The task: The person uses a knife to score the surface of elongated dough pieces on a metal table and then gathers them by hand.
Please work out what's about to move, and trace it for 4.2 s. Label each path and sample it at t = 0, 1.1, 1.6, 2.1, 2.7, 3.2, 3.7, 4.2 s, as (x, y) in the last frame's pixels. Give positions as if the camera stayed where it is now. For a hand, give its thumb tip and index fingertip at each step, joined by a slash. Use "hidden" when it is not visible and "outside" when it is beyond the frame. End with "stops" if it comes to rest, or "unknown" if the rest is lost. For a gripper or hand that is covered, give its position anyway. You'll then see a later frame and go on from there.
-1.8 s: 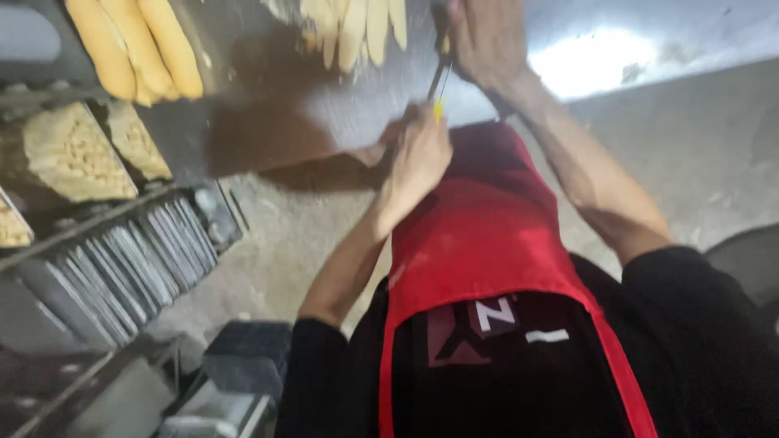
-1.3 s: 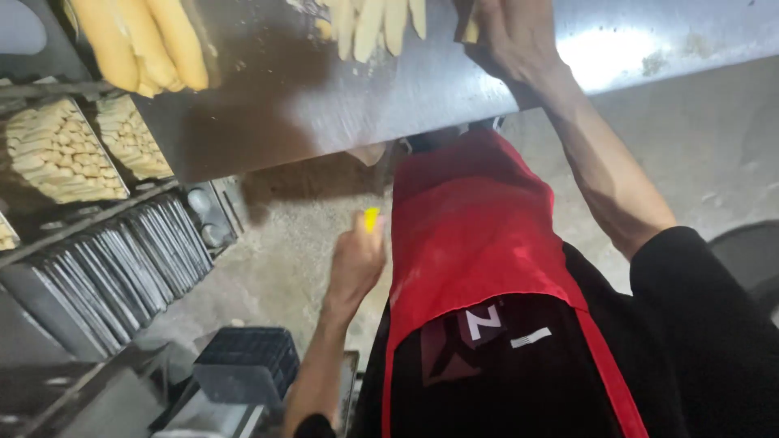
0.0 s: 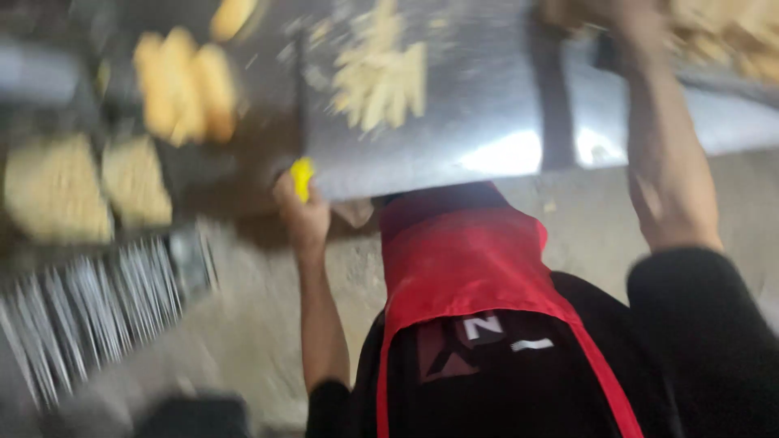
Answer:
yellow-handled knife: (301, 140) (208, 269) (215, 265) (210, 251) (257, 186) (266, 198) (313, 165) (372, 148)
elongated bread roll: hidden (194, 119) (226, 104) (269, 83) (436, 105) (437, 94) (417, 98) (414, 111)
left hand: (311, 181)/(291, 169) (253, 289)/(252, 296) (252, 283)/(252, 288) (257, 269)/(251, 271) (296, 214)/(286, 214) (306, 226)/(297, 227) (331, 200)/(324, 191) (373, 178)/(369, 172)

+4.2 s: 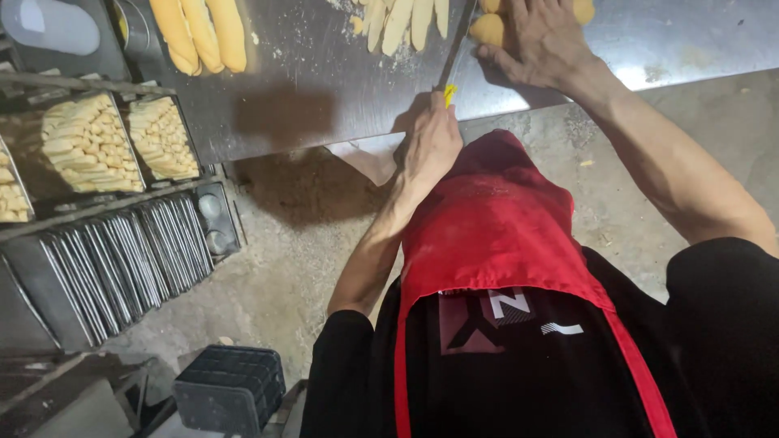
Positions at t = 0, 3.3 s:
right hand: (485, 53)/(515, 3) (502, 33)/(528, 15)

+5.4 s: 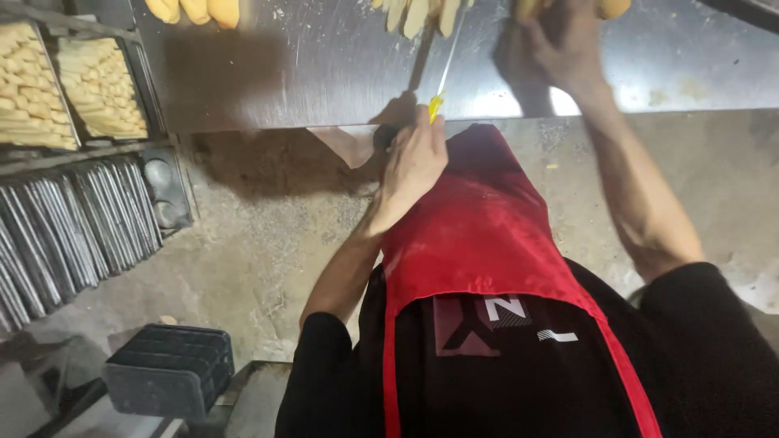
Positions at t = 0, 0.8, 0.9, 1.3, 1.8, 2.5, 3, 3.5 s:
yellow-handled knife: (446, 71) (459, 57) (456, 55) (449, 79) (452, 73) (402, 95) (452, 60) (474, 58)
elongated bread roll: (531, 8) (495, 42) (492, 46) (480, 57) (480, 52) (486, 48) (493, 33) (487, 45)
left hand: (440, 122)/(429, 115) (457, 92)/(447, 70) (457, 90)/(444, 64) (440, 120)/(434, 94) (437, 127)/(442, 115) (397, 129)/(391, 121) (448, 98)/(441, 93) (462, 104)/(452, 78)

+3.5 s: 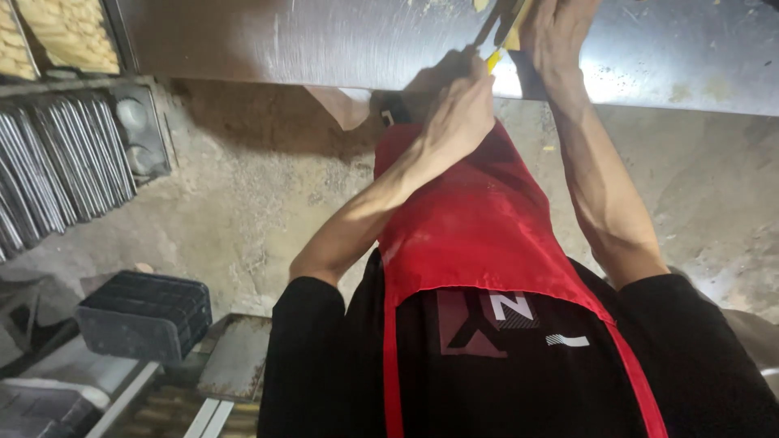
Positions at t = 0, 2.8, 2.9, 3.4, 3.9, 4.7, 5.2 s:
yellow-handled knife: (506, 36) (510, 30) (513, 20) (512, 8) (579, 8) (596, 41) (598, 21)
elongated bread roll: (519, 22) outside outside outside outside outside outside
left hand: (485, 87)/(478, 56) (501, 81)/(489, 72) (502, 79)/(491, 70) (504, 66)/(496, 66) (556, 73)/(535, 55) (572, 98)/(552, 81) (581, 71)/(575, 51)
right hand: (552, 6)/outside outside outside outside outside outside outside

